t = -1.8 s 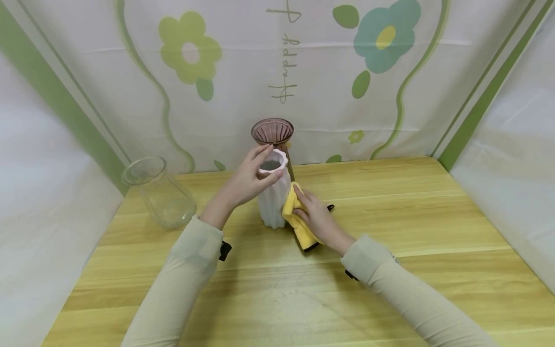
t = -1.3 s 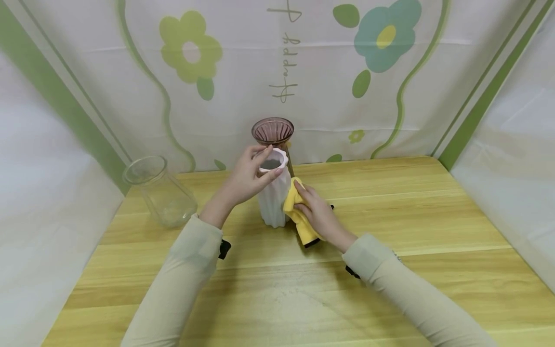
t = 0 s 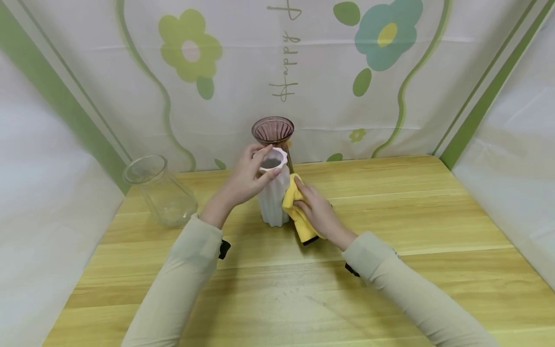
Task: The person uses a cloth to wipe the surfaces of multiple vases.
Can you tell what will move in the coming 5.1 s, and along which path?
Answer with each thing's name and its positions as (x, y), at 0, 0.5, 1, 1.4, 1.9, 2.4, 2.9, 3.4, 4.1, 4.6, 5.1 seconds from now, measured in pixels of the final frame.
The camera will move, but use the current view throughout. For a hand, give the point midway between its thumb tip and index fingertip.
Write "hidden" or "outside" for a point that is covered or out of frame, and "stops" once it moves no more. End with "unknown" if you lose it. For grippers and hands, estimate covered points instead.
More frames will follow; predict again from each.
yellow cleaning cloth: (297, 210) (294, 200) (299, 220) (296, 207) (297, 211) (299, 217) (293, 198) (299, 217) (297, 202) (295, 203) (301, 220)
right hand: (295, 190) (291, 178) (293, 202) (294, 186) (293, 192) (294, 199) (293, 178) (293, 198) (294, 181) (293, 183) (294, 202)

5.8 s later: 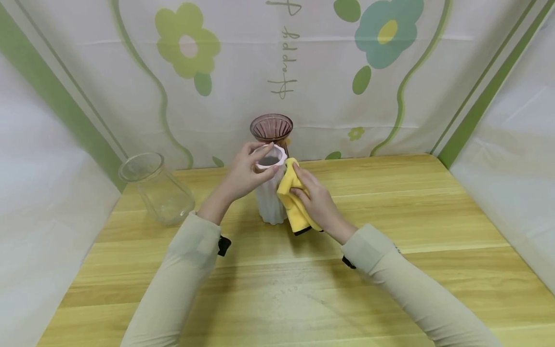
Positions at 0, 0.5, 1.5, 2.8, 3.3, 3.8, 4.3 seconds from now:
yellow cleaning cloth: (293, 198) (300, 220) (294, 203) (294, 203) (298, 219) (293, 200) (295, 214)
right hand: (292, 177) (292, 200) (291, 182) (292, 183) (292, 201) (291, 178) (290, 196)

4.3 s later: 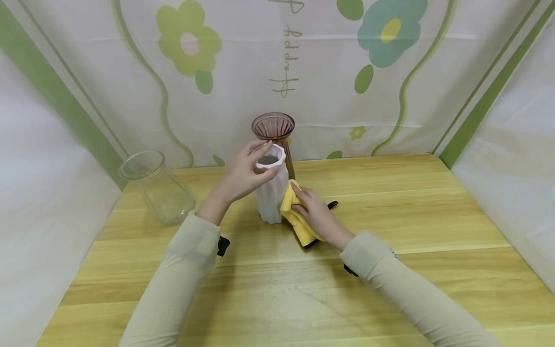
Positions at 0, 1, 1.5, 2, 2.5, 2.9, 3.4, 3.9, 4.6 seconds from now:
yellow cleaning cloth: (297, 214) (293, 200) (297, 218) (295, 202) (296, 211) (297, 218) (291, 196) (296, 217) (294, 202)
right hand: (291, 195) (290, 181) (291, 200) (292, 182) (291, 193) (291, 198) (289, 175) (290, 197) (290, 180)

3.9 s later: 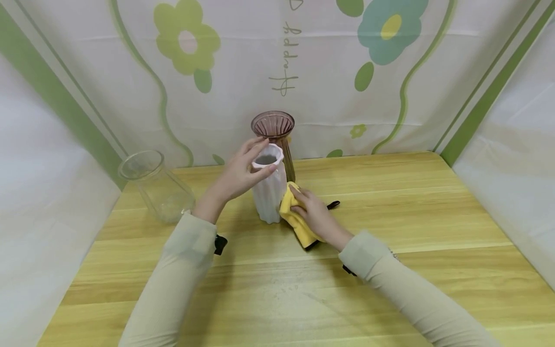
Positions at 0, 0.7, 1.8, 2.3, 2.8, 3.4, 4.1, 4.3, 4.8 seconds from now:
yellow cleaning cloth: (296, 217) (294, 201) (295, 213) (291, 197) (297, 218) (290, 197) (297, 220) (296, 219) (289, 197)
right hand: (290, 197) (289, 179) (290, 194) (288, 177) (290, 200) (288, 177) (289, 200) (289, 199) (287, 176)

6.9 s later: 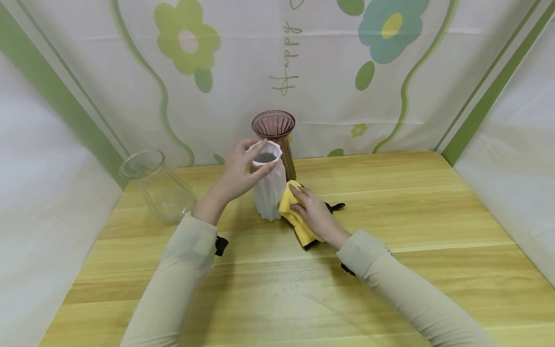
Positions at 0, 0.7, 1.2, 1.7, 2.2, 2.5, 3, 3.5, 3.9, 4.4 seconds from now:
white ribbed vase: (270, 186) (267, 187) (270, 186) (268, 187) (266, 188) (267, 187) (268, 187) (265, 186) (261, 185) (249, 180)
yellow cleaning cloth: (296, 215) (290, 195) (295, 214) (293, 205) (291, 195) (292, 204) (295, 216) (296, 216) (301, 212) (305, 209)
left hand: (270, 152) (269, 152) (272, 152) (271, 153) (272, 153) (272, 153) (271, 153) (265, 151) (258, 150) (244, 145)
right hand: (290, 195) (289, 174) (290, 195) (289, 183) (288, 173) (288, 183) (289, 196) (290, 196) (297, 192) (303, 189)

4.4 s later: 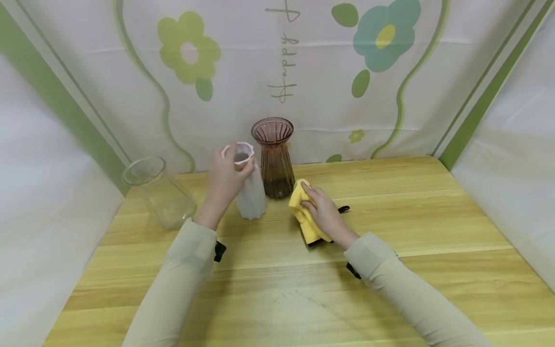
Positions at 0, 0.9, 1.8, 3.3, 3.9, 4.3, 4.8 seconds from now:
white ribbed vase: (248, 185) (235, 172) (231, 169) stops
yellow cleaning cloth: (304, 213) (304, 213) (302, 213) (303, 212) (300, 211) (298, 208) (295, 204)
clear glass vase: (161, 194) (161, 194) (161, 194) (162, 194) (177, 197) (195, 201) (210, 205)
left hand: (243, 151) (227, 138) (223, 129) (144, 164) (161, 170) (182, 175) (198, 178)
right hand: (301, 193) (301, 192) (299, 192) (300, 191) (298, 189) (296, 186) (294, 182)

